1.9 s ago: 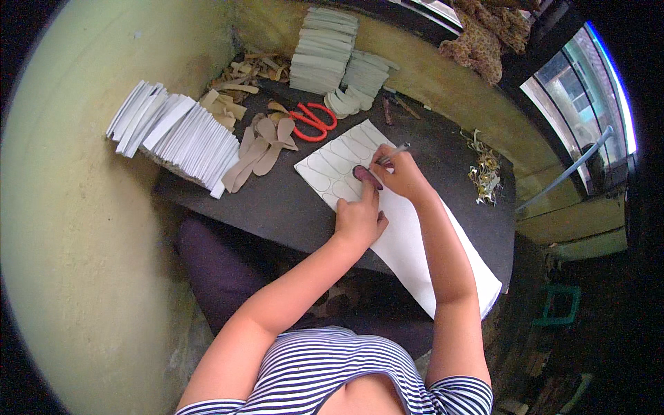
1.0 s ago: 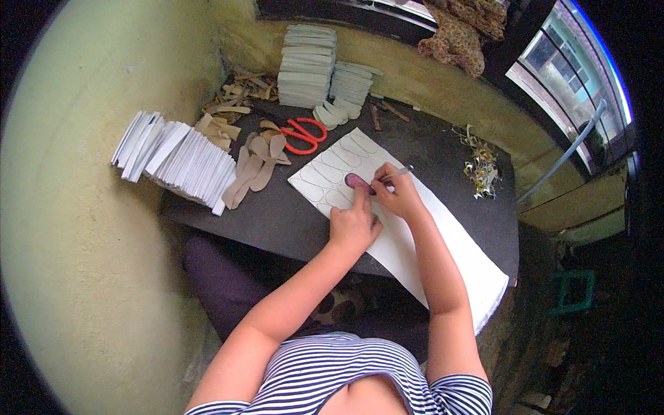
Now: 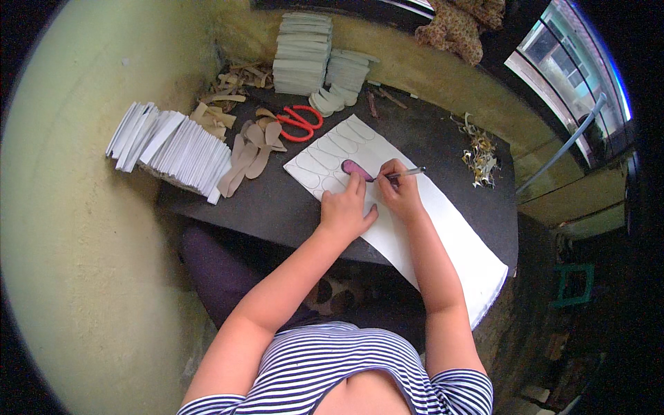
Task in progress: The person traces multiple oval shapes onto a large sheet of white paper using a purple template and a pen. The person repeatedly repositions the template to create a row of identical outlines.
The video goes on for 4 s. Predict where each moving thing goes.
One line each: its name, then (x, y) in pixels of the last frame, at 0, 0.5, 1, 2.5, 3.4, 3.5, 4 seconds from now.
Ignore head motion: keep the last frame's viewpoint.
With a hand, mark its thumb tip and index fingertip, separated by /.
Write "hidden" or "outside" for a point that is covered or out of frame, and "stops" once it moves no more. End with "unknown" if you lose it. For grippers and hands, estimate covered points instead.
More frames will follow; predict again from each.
pen: (400, 173) (402, 174) (400, 174) (392, 196) (386, 200) stops
left hand: (373, 210)/(357, 179) (373, 210)/(357, 180) (371, 211)/(356, 179) (341, 173)/(358, 172) stops
right hand: (380, 176)/(384, 174) (378, 178)/(382, 174) (377, 179)/(381, 174) (369, 191)/(370, 185) (367, 192)/(363, 189) stops

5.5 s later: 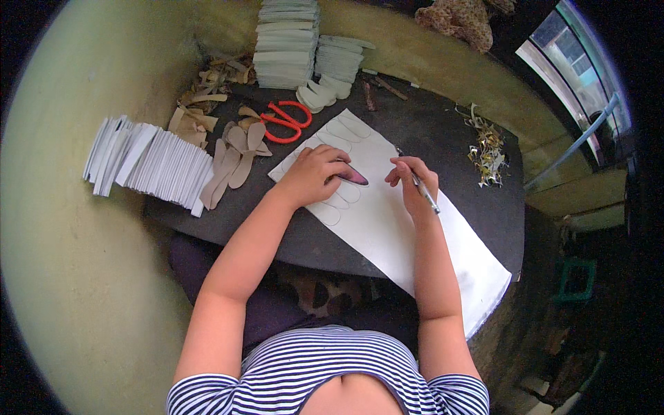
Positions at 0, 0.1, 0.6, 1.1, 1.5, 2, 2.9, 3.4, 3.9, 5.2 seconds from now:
pen: (419, 185) (415, 182) (397, 179) (367, 180) (395, 178) (391, 181) (394, 188) stops
purple oval template: (353, 176) (354, 175) (349, 172) (349, 179) (365, 169) stops
left hand: (333, 179)/(350, 172) (333, 180)/(350, 173) (352, 196)/(364, 179) (330, 201)/(333, 180) (339, 195)/(345, 168) (341, 191)/(341, 163) (354, 205)/(356, 175) (353, 205)/(356, 173) (349, 203)/(354, 174) (359, 207)/(357, 177)
right hand: (395, 162)/(392, 163) (393, 161)/(390, 163) (376, 168)/(379, 162) (349, 190)/(353, 167) (370, 185)/(378, 159) (374, 192)/(373, 165) (380, 192)/(374, 171) stops

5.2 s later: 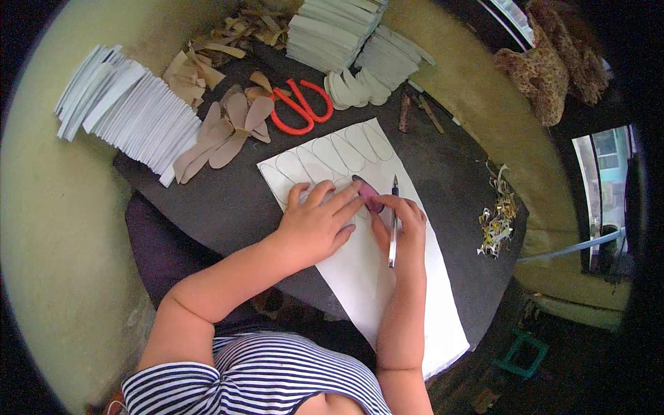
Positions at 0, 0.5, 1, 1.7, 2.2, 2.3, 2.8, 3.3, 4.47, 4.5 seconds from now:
pen: (394, 223) (394, 217) (395, 214) (394, 210) (442, 201) (436, 189) (387, 153) (377, 153) (384, 166) (385, 166)
left hand: (347, 231)/(358, 199) (348, 223)/(360, 191) (349, 221)/(361, 189) (351, 220)/(360, 187) (372, 234)/(366, 194) (373, 234)/(367, 195) stops
right hand: (374, 219)/(378, 198) (374, 215)/(376, 195) (378, 207)/(379, 194) (377, 204)/(378, 189) (425, 185)/(417, 174) (413, 178)/(408, 173) (367, 175)/(373, 168) (363, 177)/(370, 169) stops

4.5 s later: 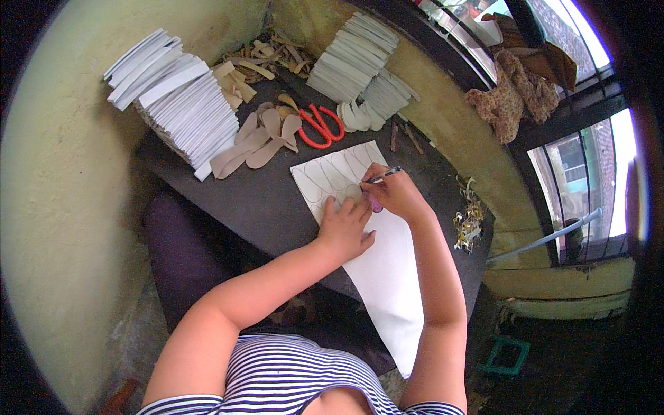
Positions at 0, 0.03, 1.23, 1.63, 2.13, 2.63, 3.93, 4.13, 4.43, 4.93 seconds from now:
pen: (381, 177) (381, 178) (386, 173) (384, 172) (384, 172) (384, 173) (397, 186) (398, 194) (401, 206) (400, 207)
right hand: (365, 186)/(369, 183) (365, 187)/(369, 184) (367, 183)/(371, 180) (368, 183)/(372, 180) (365, 182)/(370, 181) (369, 183)/(372, 179) (381, 196)/(384, 194) (381, 200)/(385, 196) (383, 207)/(386, 206) (379, 208)/(384, 207)

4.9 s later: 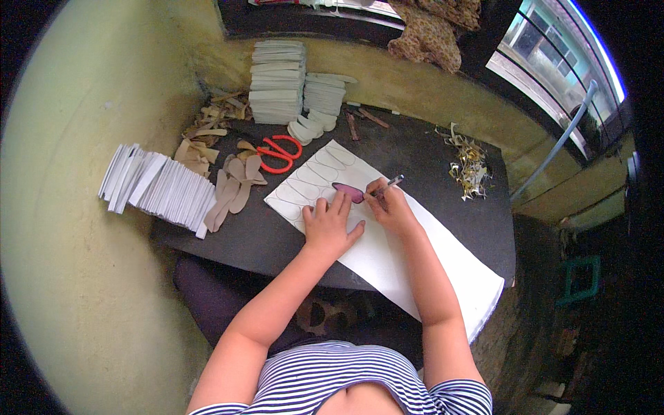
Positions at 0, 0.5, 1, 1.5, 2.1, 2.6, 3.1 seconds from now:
pen: (385, 187) (386, 185) (387, 185) (385, 193) (384, 199) (387, 196) (380, 203)
left hand: (360, 226)/(345, 197) (359, 226)/(345, 196) (358, 225)/(346, 195) (341, 203)/(343, 192) (342, 204)/(345, 191) (338, 202)/(345, 191) (337, 201)/(347, 191)

